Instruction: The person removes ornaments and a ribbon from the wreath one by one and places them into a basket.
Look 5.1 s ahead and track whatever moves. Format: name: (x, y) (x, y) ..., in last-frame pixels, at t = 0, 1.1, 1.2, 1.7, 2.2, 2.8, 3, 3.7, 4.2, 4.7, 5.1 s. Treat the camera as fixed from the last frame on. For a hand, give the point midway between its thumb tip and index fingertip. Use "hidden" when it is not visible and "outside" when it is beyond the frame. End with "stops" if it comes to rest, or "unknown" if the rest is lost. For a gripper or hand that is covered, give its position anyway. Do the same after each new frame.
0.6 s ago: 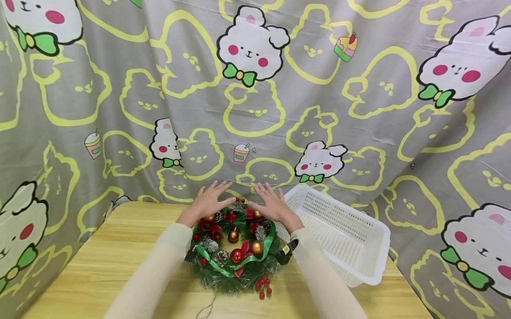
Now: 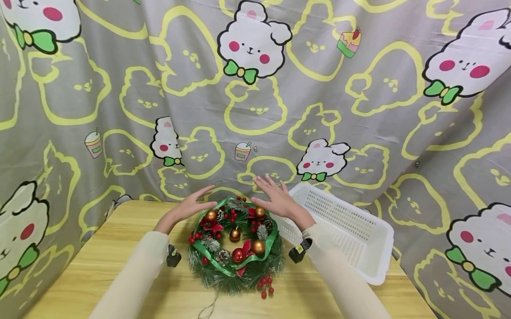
left hand: (215, 195) (209, 220) (209, 222) (211, 225) (211, 224) (212, 224) (212, 223) (214, 226) (210, 224) stops
right hand: (252, 189) (238, 218) (236, 222) (233, 249) (234, 254) (236, 258) stops

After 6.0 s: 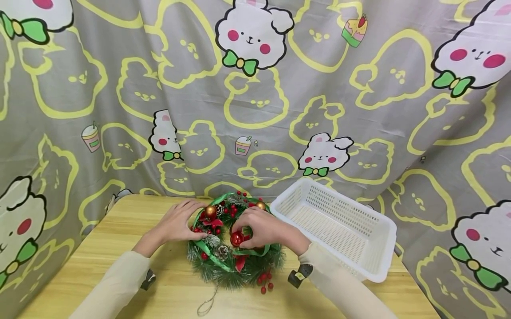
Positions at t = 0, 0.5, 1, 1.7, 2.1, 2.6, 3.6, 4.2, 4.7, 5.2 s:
red ball ornament: (237, 239) (238, 238) (237, 235) (245, 219) (260, 195) (297, 175) (308, 195) (309, 203) (309, 208) (312, 215)
right hand: (234, 242) (235, 240) (235, 238) (243, 222) (260, 198) (298, 177) (311, 197) (310, 206) stops

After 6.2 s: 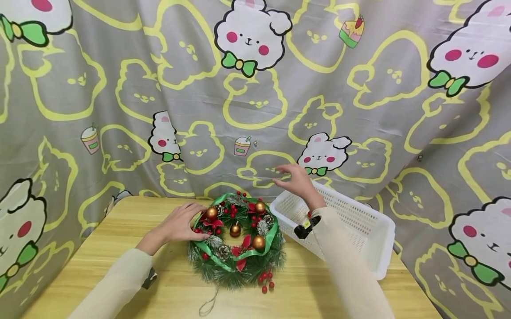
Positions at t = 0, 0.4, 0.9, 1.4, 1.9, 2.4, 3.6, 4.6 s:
gold ball ornament: (212, 213) (212, 213) (212, 213) (212, 213) (212, 214) (219, 208) (290, 179) (323, 196)
right hand: (274, 176) (239, 186) (212, 207) (210, 213) (209, 215) (216, 209) (288, 181) (324, 198)

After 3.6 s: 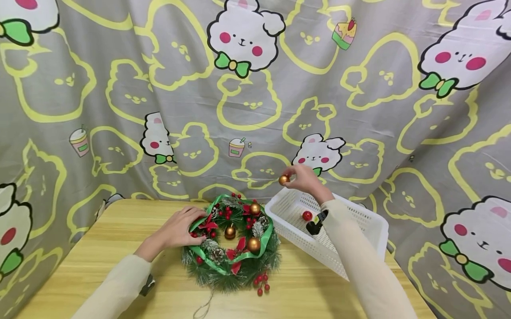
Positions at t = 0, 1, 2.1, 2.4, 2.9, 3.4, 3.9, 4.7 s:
gold ball ornament: (284, 180) (318, 196) (317, 205) (317, 208) (316, 210) (316, 211) stops
right hand: (283, 182) (319, 198) (318, 208) (318, 210) stops

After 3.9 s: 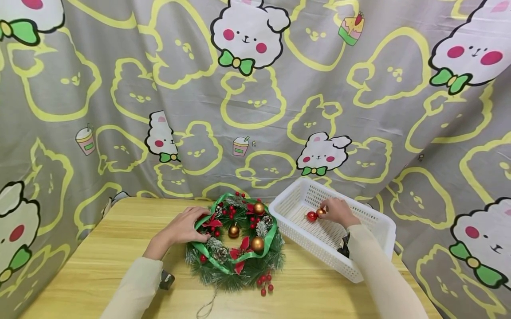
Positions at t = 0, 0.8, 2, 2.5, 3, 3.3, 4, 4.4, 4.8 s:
right hand: (321, 215) (320, 213) (280, 188) (262, 218) (254, 239) (253, 246) stops

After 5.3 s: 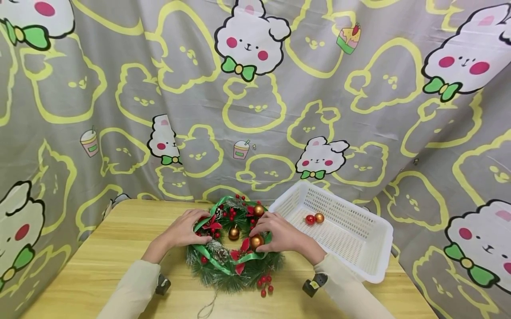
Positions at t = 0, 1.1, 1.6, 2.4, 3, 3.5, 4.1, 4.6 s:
gold ball ornament: (256, 241) (277, 185) (303, 168) (315, 184) (311, 193) (311, 201) (311, 205) (311, 210)
right hand: (253, 246) (275, 188) (302, 168) (314, 183) (310, 195) (310, 203) (310, 208) (311, 210)

